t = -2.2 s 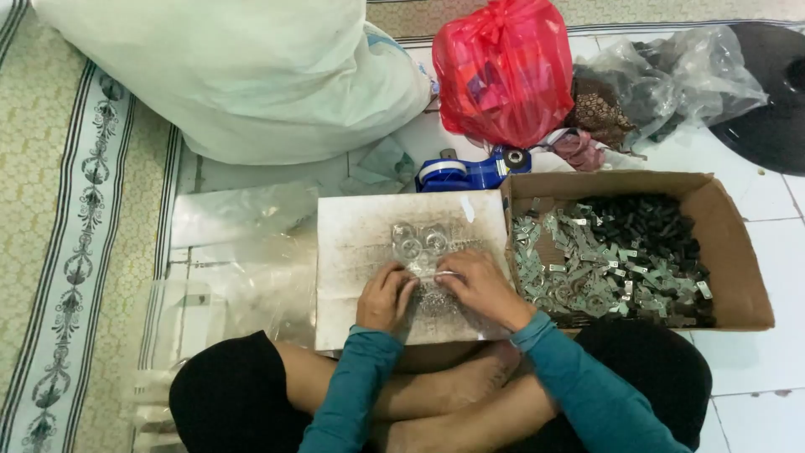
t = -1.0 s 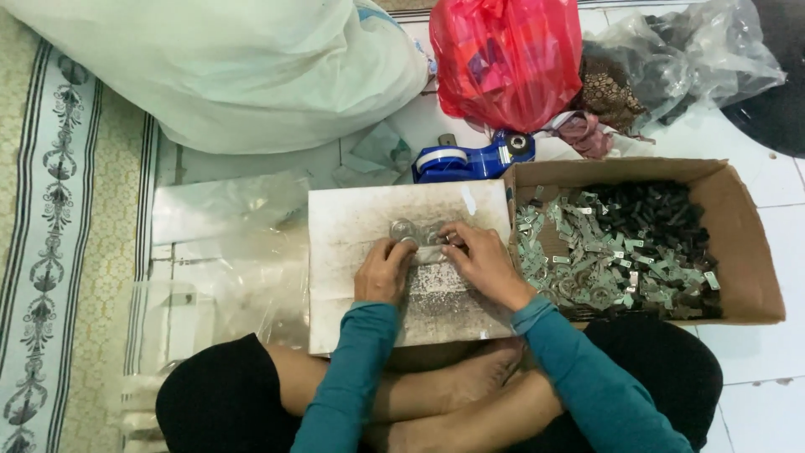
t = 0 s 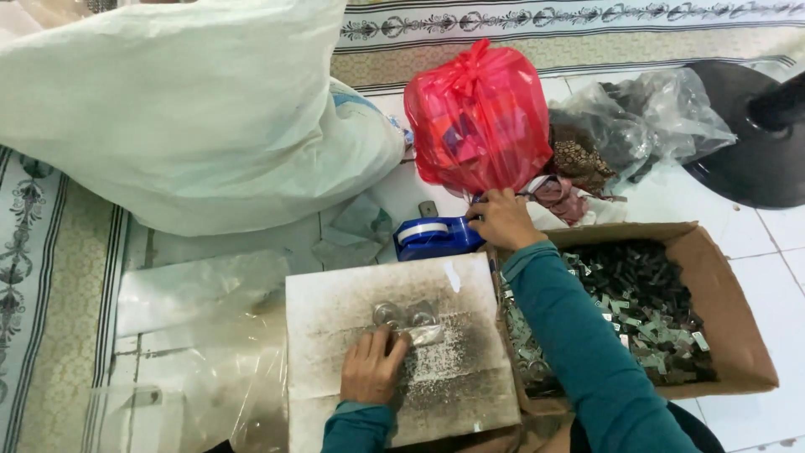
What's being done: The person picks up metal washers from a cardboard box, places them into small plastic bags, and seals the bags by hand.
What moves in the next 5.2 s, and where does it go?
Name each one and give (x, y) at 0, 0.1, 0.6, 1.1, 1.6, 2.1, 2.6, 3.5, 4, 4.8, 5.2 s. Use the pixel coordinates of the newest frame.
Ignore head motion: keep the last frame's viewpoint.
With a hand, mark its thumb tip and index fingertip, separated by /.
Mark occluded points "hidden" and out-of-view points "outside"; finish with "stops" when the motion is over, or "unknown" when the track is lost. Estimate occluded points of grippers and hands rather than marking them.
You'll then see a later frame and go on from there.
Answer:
small clear plastic bag of washers: (407, 323) (409, 322) (409, 321) (406, 320) (409, 321) (399, 322) (397, 328) (307, 397) outside outside hidden
left hand: (393, 343)/(403, 335) (389, 343)/(403, 335) (394, 341)/(402, 332) (391, 341)/(401, 331) (394, 343)/(402, 333) (394, 335)/(394, 348) (395, 337)/(396, 346) (300, 391)/(293, 392) outside outside outside/(121, 444)
right hand: (469, 221)/(467, 216) (467, 225)/(468, 218) (475, 222)/(468, 216) (496, 209)/(499, 193) (495, 206)/(507, 172) (416, 331)/(385, 280) (413, 335)/(392, 270) (310, 404)/(307, 394) outside outside (146, 449)/(127, 452)

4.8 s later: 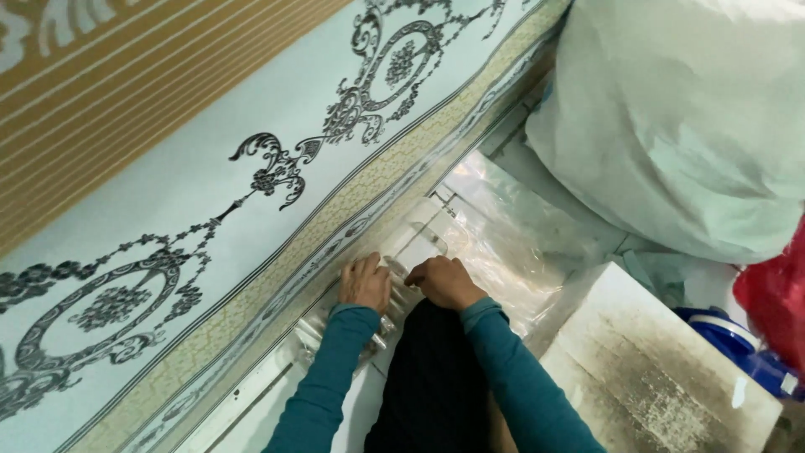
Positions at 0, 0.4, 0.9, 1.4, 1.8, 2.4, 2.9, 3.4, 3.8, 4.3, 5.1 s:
green and white cloth rag: (654, 274) (654, 274) (654, 274) (664, 274) (734, 336) (660, 367) (701, 402) (714, 328) (713, 310) stops
left hand: (389, 275)/(384, 276) (430, 264)/(433, 253) (696, 333)/(683, 325) (687, 312)/(669, 300) (744, 366)/(744, 351) (679, 329)/(679, 315) (755, 376)/(729, 331) (713, 320)/(721, 304) (726, 300)/(713, 265) outside outside
right hand: (421, 280)/(407, 284) (483, 278)/(469, 268) (716, 379)/(711, 364) (738, 390)/(738, 371) (764, 394)/outside (734, 431)/(745, 387) (728, 428)/(707, 384) outside/(778, 383) outside outside outside

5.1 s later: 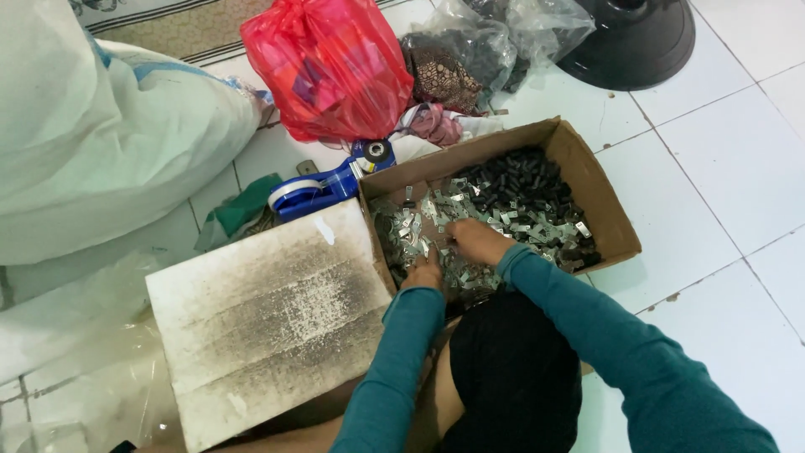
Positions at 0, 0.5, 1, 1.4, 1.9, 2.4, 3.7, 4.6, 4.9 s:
round metal washer: hidden hidden hidden hidden (407, 237) (400, 243) (293, 283) stops
round metal washer: hidden hidden hidden hidden hidden hidden hidden (402, 228) (369, 231)
left hand: (432, 276)/(432, 249) (440, 277)/(433, 272) (440, 281)/(436, 276) (417, 248)/(414, 226) (394, 244)/(403, 221) (385, 248)/(394, 228) (283, 284)/(275, 267) (386, 241)/(389, 227) (373, 238)/(366, 215)
right hand: (459, 249)/(447, 237) (461, 281)/(456, 263) (466, 300)/(459, 281) (424, 243)/(422, 241) (423, 232)/(426, 233) (413, 245)/(414, 247) (343, 259)/(332, 249) (404, 227)/(405, 224) (373, 231)/(371, 224)

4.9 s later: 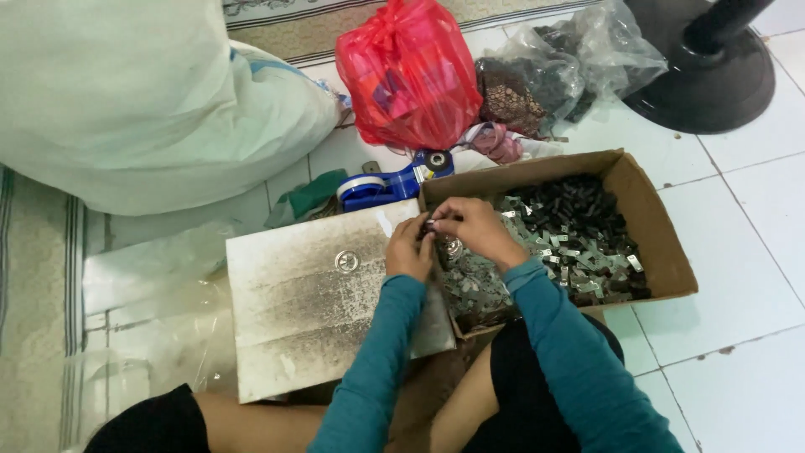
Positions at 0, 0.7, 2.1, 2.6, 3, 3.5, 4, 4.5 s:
round metal washer: (425, 229) (377, 258) stops
round metal washer: hidden hidden hidden hidden (457, 229) (393, 270) (384, 274) (384, 274)
left hand: (430, 235)/(427, 213) (456, 247)/(463, 224) (374, 267)/(372, 240) (462, 259)/(447, 228) (449, 247)/(445, 218) (380, 277)/(368, 248) (474, 266)/(471, 243) (474, 261)/(456, 239)
right hand: (435, 226)/(434, 219) (463, 224)/(456, 219) (430, 223)/(423, 212) (454, 234)/(452, 235) (463, 225)/(466, 219) (394, 264)/(389, 256) (478, 240)/(482, 241) (476, 237)/(474, 245)

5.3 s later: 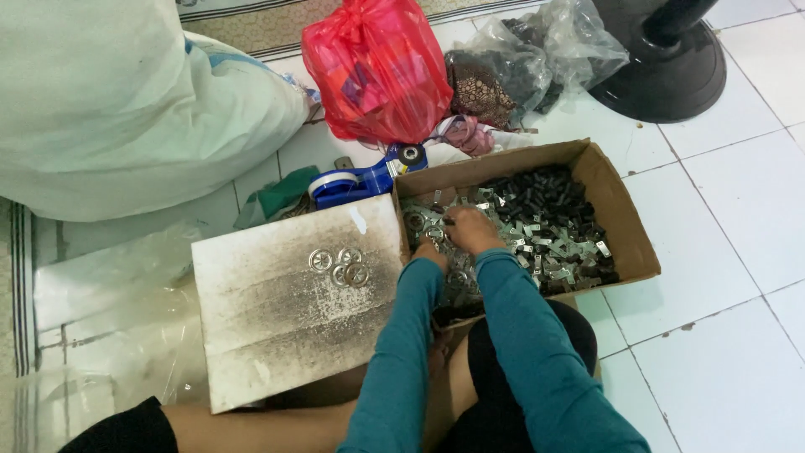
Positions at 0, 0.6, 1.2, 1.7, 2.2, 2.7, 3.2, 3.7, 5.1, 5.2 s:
round metal washer: hidden hidden hidden (414, 227) (346, 286) stops
round metal washer: hidden hidden hidden hidden hidden hidden (439, 232) (357, 266) (344, 274) (344, 274)
left hand: (443, 258)/(423, 239) (436, 245)/(410, 226) (436, 244)/(410, 225) (412, 246)/(396, 227) (325, 299)/(313, 274) (435, 253)/(424, 233) (428, 255)/(408, 223) (351, 293)/(329, 257) (433, 255)/(419, 227) (434, 254)/(419, 226)
right hand: (446, 230)/(447, 218) (443, 242)/(445, 233) (445, 240)/(443, 236) (420, 225)/(420, 218) (348, 274)/(343, 262) (442, 230)/(441, 225) (438, 234)/(437, 229) (360, 265)/(354, 252) (453, 231)/(448, 232) (446, 232)/(442, 227)

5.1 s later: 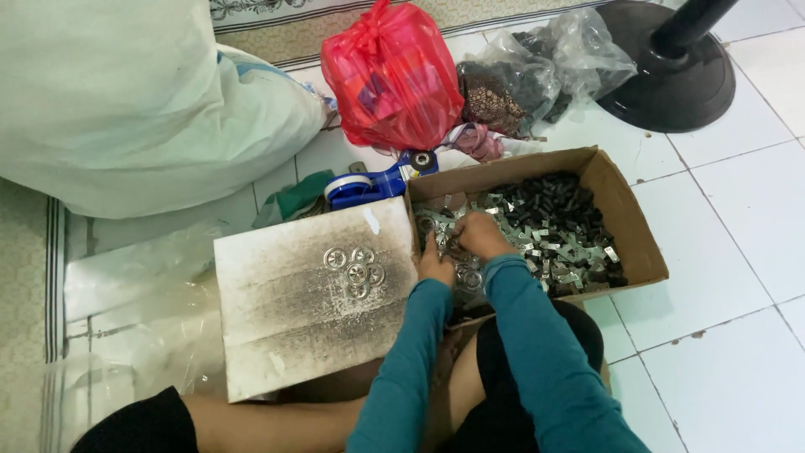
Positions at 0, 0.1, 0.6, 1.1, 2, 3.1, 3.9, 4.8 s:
round metal washer: (453, 240) (450, 235) (369, 268) (376, 272) stops
round metal washer: hidden hidden hidden hidden (415, 248) (348, 264) stops
round metal washer: hidden hidden hidden hidden hidden (452, 250) (371, 258) (371, 258)
left hand: (443, 257)/(429, 230) (444, 255)/(429, 228) (361, 273)/(349, 242) (439, 265)/(430, 231) (413, 255)/(405, 237) (441, 259)/(437, 235) (402, 234)/(412, 210) (436, 234)/(424, 205)
right hand: (462, 233)/(457, 234) (456, 233)/(451, 229) (396, 246)/(386, 239) (450, 251)/(450, 254) (427, 248)/(413, 239) (458, 246)/(456, 247) (436, 204)/(431, 193) (450, 210)/(448, 205)

